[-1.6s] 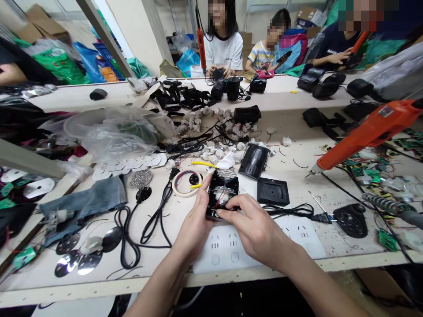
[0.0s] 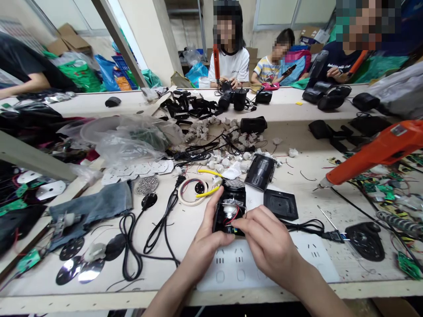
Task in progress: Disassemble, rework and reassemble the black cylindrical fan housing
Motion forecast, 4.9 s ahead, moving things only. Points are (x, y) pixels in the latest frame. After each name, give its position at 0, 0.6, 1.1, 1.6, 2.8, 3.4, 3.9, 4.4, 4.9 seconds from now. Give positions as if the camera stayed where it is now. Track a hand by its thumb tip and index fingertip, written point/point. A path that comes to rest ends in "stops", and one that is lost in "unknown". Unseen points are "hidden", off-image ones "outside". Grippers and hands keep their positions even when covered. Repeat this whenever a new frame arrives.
black cylindrical fan housing with motor: (230, 210) (230, 210) (229, 209) (226, 207) (215, 199) (216, 199) (216, 198) (218, 196) (222, 205)
bundled black power cord of the fan: (305, 227) (305, 227) (305, 227) (305, 227) (305, 227) (305, 227) (305, 227) (305, 227) (252, 247)
left hand: (228, 237)/(221, 191) (231, 242)/(222, 190) (231, 242)/(221, 189) (226, 227)/(217, 191) (220, 209)/(199, 188) (219, 208)/(201, 187) (222, 206)/(202, 183) (230, 205)/(206, 181) (234, 218)/(208, 188)
right hand: (250, 227)/(232, 226) (245, 222)/(228, 224) (242, 221)/(227, 222) (239, 233)/(220, 222) (248, 224)/(230, 217) (240, 222)/(225, 218) (239, 218)/(226, 217) (239, 229)/(225, 233) (248, 213)/(241, 213)

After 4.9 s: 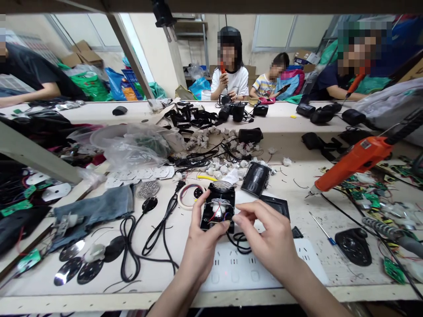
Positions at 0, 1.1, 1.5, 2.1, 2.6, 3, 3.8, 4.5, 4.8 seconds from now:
black cylindrical fan housing with motor: (219, 207) (221, 209) (225, 215) (229, 215) (236, 216) (235, 217) (225, 217) (209, 188) (226, 261)
curved black housing cover: (256, 179) (256, 179) (256, 179) (256, 179) (256, 179) (256, 179) (256, 179) (256, 179) (280, 200)
bundled black power cord of the fan: (243, 241) (278, 234) (244, 253) (247, 254) (249, 255) (250, 255) (256, 258) hidden hidden
left hand: (229, 219)/(207, 192) (224, 229)/(212, 194) (235, 227)/(215, 195) (240, 222)/(224, 194) (244, 223)/(231, 195) (244, 223)/(232, 196) (237, 228)/(216, 196) (215, 214)/(192, 161) unknown
right hand: (242, 213)/(235, 213) (227, 233)/(218, 227) (252, 213)/(242, 212) (248, 203)/(237, 201) (245, 202)/(236, 200) (245, 204)/(235, 204) (289, 204)/(281, 196) (253, 193)/(255, 166) (269, 214)/(274, 181)

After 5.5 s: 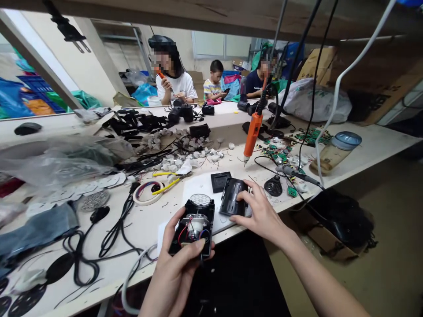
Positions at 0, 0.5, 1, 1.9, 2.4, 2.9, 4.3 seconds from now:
black cylindrical fan housing with motor: (194, 226) (214, 191) (204, 200) (203, 201) (206, 200) (209, 199) (208, 196)
curved black housing cover: (234, 197) (235, 192) (231, 195) (217, 169) (196, 187) (201, 188) (204, 187)
bundled black power cord of the fan: (215, 249) (227, 229) (210, 241) (207, 246) (210, 247) (211, 248) (216, 245)
left hand: (211, 235)/(185, 208) (224, 195)/(203, 179) (215, 204)/(195, 188) (188, 195)/(196, 187) (182, 193)/(197, 184) (187, 192)/(198, 186) (190, 189)/(204, 182)
right hand: (234, 216)/(237, 203) (235, 211)/(235, 197) (238, 216)/(233, 183) (225, 188)/(232, 155) (208, 208)/(206, 173) (210, 211)/(206, 175) (211, 206)/(209, 177)

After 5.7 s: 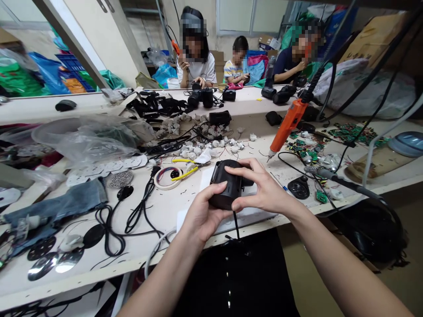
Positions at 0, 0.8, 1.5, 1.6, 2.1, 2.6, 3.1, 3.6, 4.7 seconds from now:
black cylindrical fan housing with motor: (225, 188) (212, 188) (215, 187) (216, 190) (214, 185) (210, 184) (214, 186) (243, 247) (290, 258)
curved black housing cover: (227, 180) (212, 182) (214, 181) (215, 184) (208, 182) (209, 176) (214, 184) (242, 244) (291, 254)
bundled black power cord of the fan: (238, 244) (236, 236) (235, 231) (231, 247) (227, 241) (225, 239) (252, 249) (334, 291) (281, 221)
left hand: (226, 184)/(226, 179) (209, 176)/(212, 176) (210, 182)/(214, 180) (210, 186)/(216, 184) (209, 185)/(214, 183) (199, 173)/(217, 175) (211, 182)/(206, 169) (243, 240)/(254, 234) (284, 239)/(299, 254)
right hand: (229, 208)/(224, 172) (232, 202)/(227, 210) (244, 201)/(244, 213) (247, 193)/(246, 193) (217, 201)/(222, 195) (225, 249)/(220, 235) (270, 264)/(264, 266) (350, 249)/(336, 229) (271, 198)/(264, 202)

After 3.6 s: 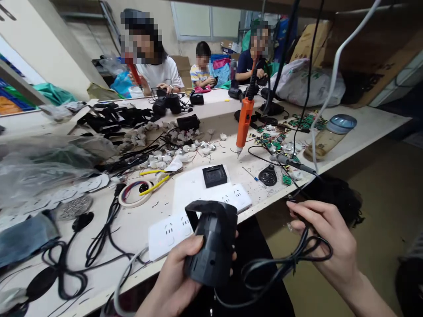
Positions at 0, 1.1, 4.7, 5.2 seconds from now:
black cylindrical fan housing with motor: (211, 245) (269, 243) (254, 239) (254, 239)
curved black housing cover: (210, 242) (269, 239) (256, 236) (256, 235)
bundled black power cord of the fan: (291, 260) (253, 211) (246, 204) (246, 204)
left hand: (207, 238)/(224, 230) (262, 226)/(276, 236) (251, 228)/(258, 232) (251, 228)/(257, 232)
right hand: (302, 220)/(288, 206) (242, 192)/(237, 196) (244, 191)/(239, 194) unknown

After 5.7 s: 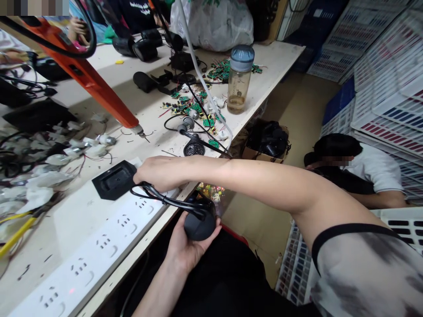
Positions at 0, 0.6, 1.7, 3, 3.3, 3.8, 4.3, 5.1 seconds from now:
black cylindrical fan housing with motor: (200, 219) (200, 219) (6, 251) (39, 232) (31, 239) (48, 229) (48, 230) (45, 235)
curved black housing cover: (201, 215) (201, 215) (1, 246) (38, 229) (30, 235) (46, 225) (47, 226) (43, 230)
bundled black power cord of the fan: (165, 199) (164, 200) (106, 249) (122, 226) stops
orange electric screwdriver: (94, 84) (94, 84) (94, 84) (27, 87) outside outside hidden outside
left hand: (193, 213)/(203, 209) (193, 212)/(204, 210) (5, 242)/(39, 230) (22, 237)/(52, 215) (16, 242)/(43, 219) (34, 238)/(50, 202) (42, 239)/(57, 206) (30, 244)/(58, 206)
right hand: (156, 183)/(149, 194) (153, 183)/(149, 192) (93, 191)/(87, 198) outside unknown

